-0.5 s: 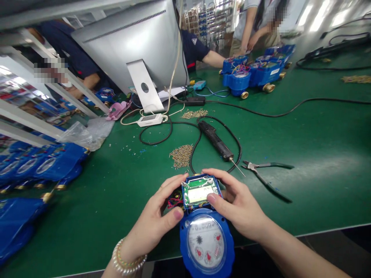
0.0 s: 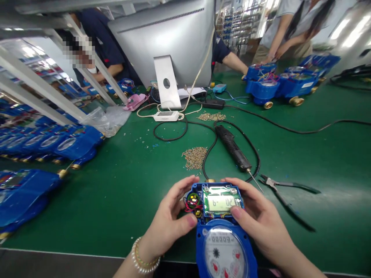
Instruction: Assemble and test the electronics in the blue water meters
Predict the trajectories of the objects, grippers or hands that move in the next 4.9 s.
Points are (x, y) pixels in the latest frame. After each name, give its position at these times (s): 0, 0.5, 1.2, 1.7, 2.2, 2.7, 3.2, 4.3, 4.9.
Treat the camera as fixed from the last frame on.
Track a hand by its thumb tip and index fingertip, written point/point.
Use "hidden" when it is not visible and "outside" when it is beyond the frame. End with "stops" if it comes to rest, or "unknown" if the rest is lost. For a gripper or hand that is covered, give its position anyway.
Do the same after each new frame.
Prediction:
blue water meter with LCD: (221, 228) (220, 226) (216, 213) (214, 206) (217, 203) (217, 201) (216, 200) (215, 207) (215, 207)
black corded electric screwdriver: (233, 148) (233, 148) (233, 148) (231, 143) (307, 108) (263, 113) (256, 114) (344, 94) (342, 93)
left hand: (196, 216)/(194, 180) (213, 220)/(203, 179) (216, 207)/(216, 173) (213, 205)/(215, 174) (213, 205)/(215, 174) (213, 206)/(215, 174) (213, 207)/(214, 175) (210, 203)/(213, 174) (210, 203)/(213, 174)
right hand: (230, 205)/(226, 182) (233, 205)/(231, 182) (227, 190)/(225, 172) (227, 142)/(238, 127) (311, 87)/(287, 95) (253, 93)/(256, 96) (246, 100)/(249, 100) unknown

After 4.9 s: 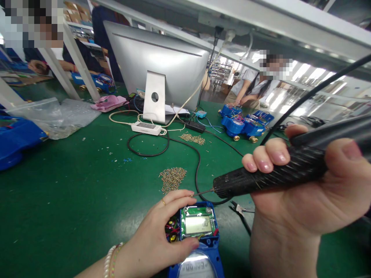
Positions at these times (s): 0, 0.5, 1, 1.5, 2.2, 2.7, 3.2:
blue water meter with LCD: (196, 245) (196, 250) (196, 256) (196, 256) (197, 256) (198, 255) (200, 254)
black corded electric screwdriver: (299, 161) (310, 172) hidden hidden hidden hidden hidden
left hand: (190, 239)/(196, 203) (195, 241)/(198, 204) (200, 251)/(200, 205) (194, 238)/(199, 204) (194, 237)/(197, 204) (194, 235)/(197, 204) (193, 241)/(195, 199)

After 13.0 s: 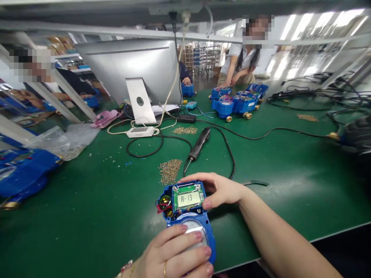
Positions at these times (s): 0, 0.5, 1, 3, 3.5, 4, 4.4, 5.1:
left hand: (199, 273)/(208, 272) (154, 218)/(159, 199) (165, 210)/(163, 214) unknown

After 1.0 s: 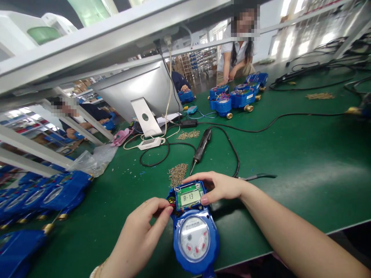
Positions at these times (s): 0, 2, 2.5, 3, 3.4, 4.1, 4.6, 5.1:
blue water meter with LCD: (193, 219) hidden hidden (190, 209) (190, 217) stops

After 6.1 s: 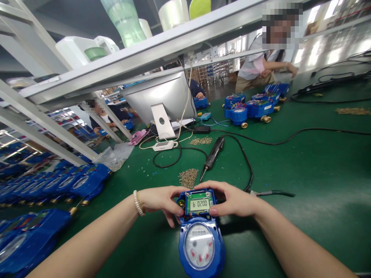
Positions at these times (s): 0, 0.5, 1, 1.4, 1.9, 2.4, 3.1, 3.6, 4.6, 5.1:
blue water meter with LCD: (199, 224) (199, 224) (199, 223) (199, 223) (200, 225) (163, 229) (91, 228) (94, 213) (109, 172) (109, 172)
left hand: (182, 219)/(196, 197) (183, 219)/(198, 199) (184, 219)/(199, 200) (185, 220)/(198, 197) (186, 236)/(197, 224) (146, 245)/(154, 222) (71, 231)/(80, 229) (102, 222)/(86, 212) (142, 174)/(144, 176) (167, 179)/(163, 188)
right hand: (210, 216)/(195, 190) (210, 217)/(195, 190) (210, 216)/(195, 190) (211, 217)/(195, 190) (212, 178)/(200, 181) (216, 169)/(205, 175) (213, 172)/(203, 180) (208, 176)/(200, 185) (202, 186)/(199, 190) (200, 185)/(199, 192)

